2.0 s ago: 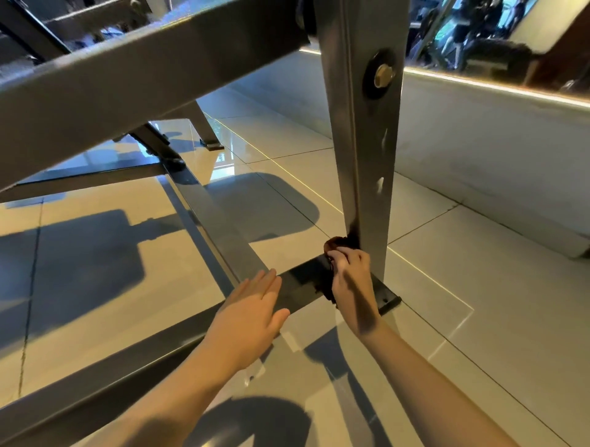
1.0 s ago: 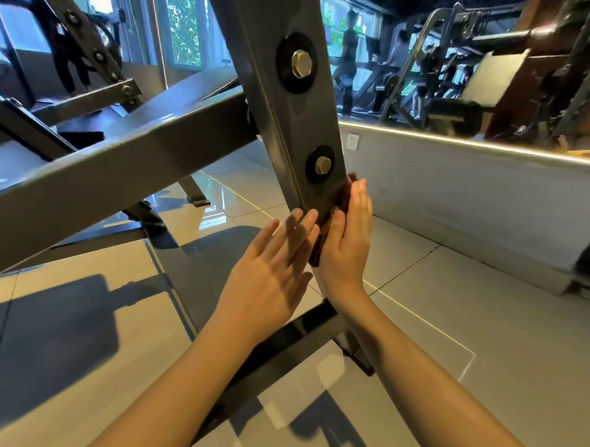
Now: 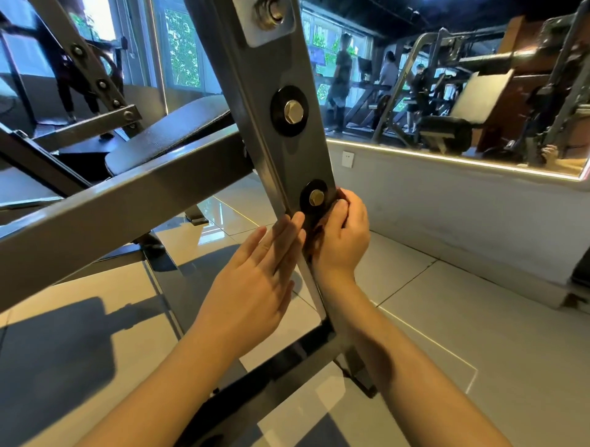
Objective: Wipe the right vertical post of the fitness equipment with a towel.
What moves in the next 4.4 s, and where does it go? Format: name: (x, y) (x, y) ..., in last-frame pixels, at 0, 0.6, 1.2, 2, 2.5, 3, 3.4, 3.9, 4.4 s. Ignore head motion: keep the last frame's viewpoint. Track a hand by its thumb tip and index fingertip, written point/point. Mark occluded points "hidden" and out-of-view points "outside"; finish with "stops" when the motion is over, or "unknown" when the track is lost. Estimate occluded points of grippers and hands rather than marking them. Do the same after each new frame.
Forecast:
dark red-brown towel: (324, 221) (330, 231) (327, 257) (334, 279) (341, 287) (338, 272) (336, 285) (341, 301) (348, 318)
left hand: (299, 276)/(299, 226) (299, 265)/(296, 214) (304, 284)/(314, 239) (289, 318)/(313, 278) (300, 313)/(319, 277) (298, 313)/(325, 277) (306, 315)/(322, 280) (325, 322)/(326, 284) (326, 331)/(330, 298)
right hand: (346, 200)/(335, 193) (348, 208)/(334, 207) (344, 237)/(341, 223) (349, 264)/(348, 249) (360, 269)/(353, 261) (358, 256)/(343, 258) (352, 271)/(347, 263) (358, 285)/(352, 277) (364, 304)/(358, 295)

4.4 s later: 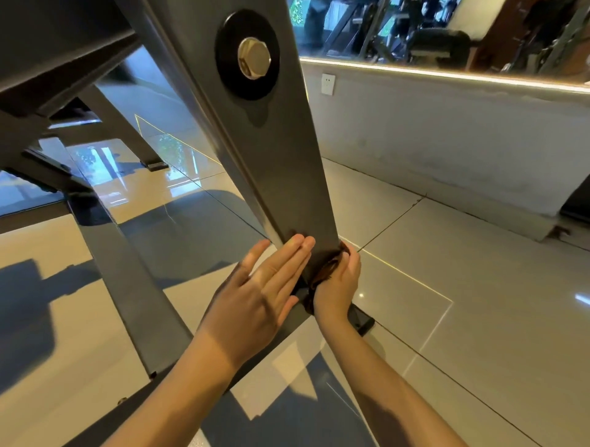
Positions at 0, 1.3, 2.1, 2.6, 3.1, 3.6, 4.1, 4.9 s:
dark red-brown towel: (326, 269) (320, 288) (231, 336) (228, 356) (212, 343) outside outside outside
left hand: (297, 291)/(302, 248) (275, 305)/(294, 266) (187, 403)/(202, 340) (151, 413)/(164, 352) outside outside outside outside
right hand: (347, 252)/(339, 240) (321, 281)/(335, 263) (218, 344)/(219, 328) (219, 335)/(218, 321) (183, 364)/(187, 347) outside/(82, 423) outside/(52, 446) outside

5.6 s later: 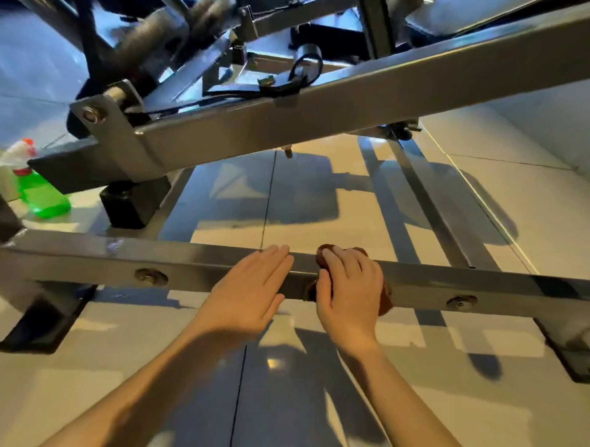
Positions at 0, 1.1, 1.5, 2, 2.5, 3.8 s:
dark red-brown towel: (348, 277) (256, 269) (199, 263) (150, 269) (120, 260) (125, 273)
left hand: (277, 293)/(276, 262) (134, 270)/(120, 237) (98, 272)/(90, 248) (84, 270)/(89, 249) (34, 281)/(34, 250) outside
right hand: (324, 268)/(324, 254) (205, 264)/(211, 246) (134, 257)/(148, 243) (149, 290)/(135, 248) (80, 264)/(63, 230) (126, 273)/(85, 234)

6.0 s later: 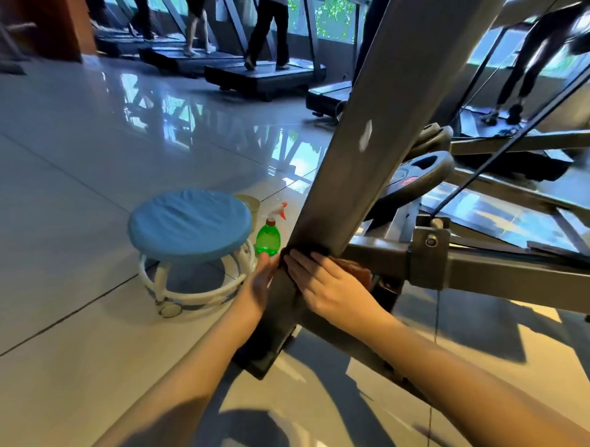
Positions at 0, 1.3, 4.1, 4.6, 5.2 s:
dark red-brown towel: (343, 275) (328, 233) (385, 117) (373, 151) (379, 135)
left hand: (281, 253)/(287, 253) (282, 182)/(318, 195) (292, 165)/(310, 164) (310, 154)/(332, 163) (298, 174)/(329, 172)
right hand: (323, 279)/(302, 256) (325, 227)/(313, 206) (360, 111)/(375, 63) (361, 146)/(356, 129) (358, 134)/(349, 109)

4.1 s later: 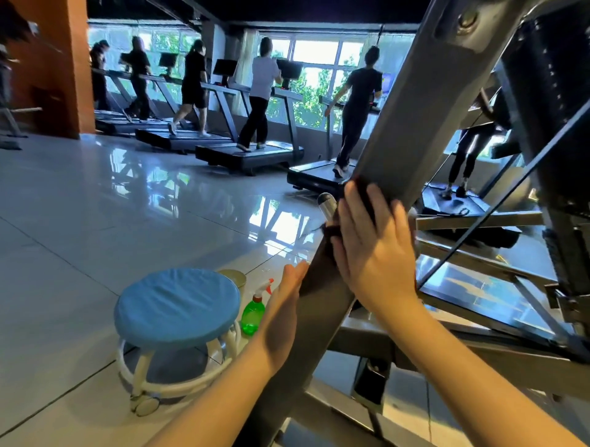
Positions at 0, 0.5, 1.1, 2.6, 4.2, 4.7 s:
dark red-brown towel: (361, 230) (354, 254) (358, 242) (378, 216) (409, 143) (473, 71)
left hand: (285, 260)/(299, 255) (301, 251)/(319, 257) (289, 265)/(316, 263) (329, 230)/(345, 225) unknown
right hand: (342, 225)/(350, 192) (344, 252)/(339, 235) (340, 240)/(332, 221) (361, 220)/(353, 201) (406, 138)/(410, 115) unknown

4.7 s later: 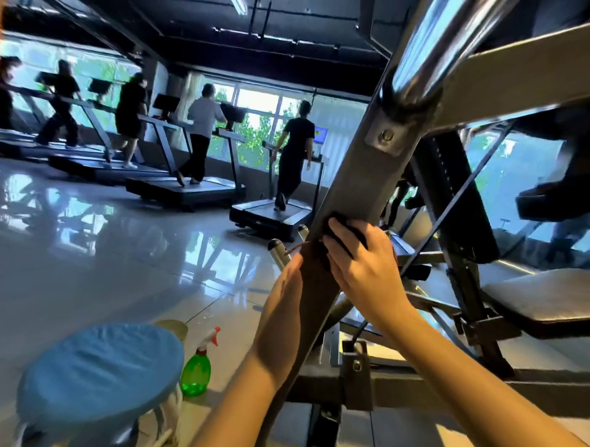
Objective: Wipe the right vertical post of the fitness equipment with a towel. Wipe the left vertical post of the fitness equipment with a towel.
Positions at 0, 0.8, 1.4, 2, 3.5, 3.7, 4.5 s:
dark red-brown towel: (394, 173) (532, 45) (515, 43) (532, 18) (484, 20) outside (486, 9)

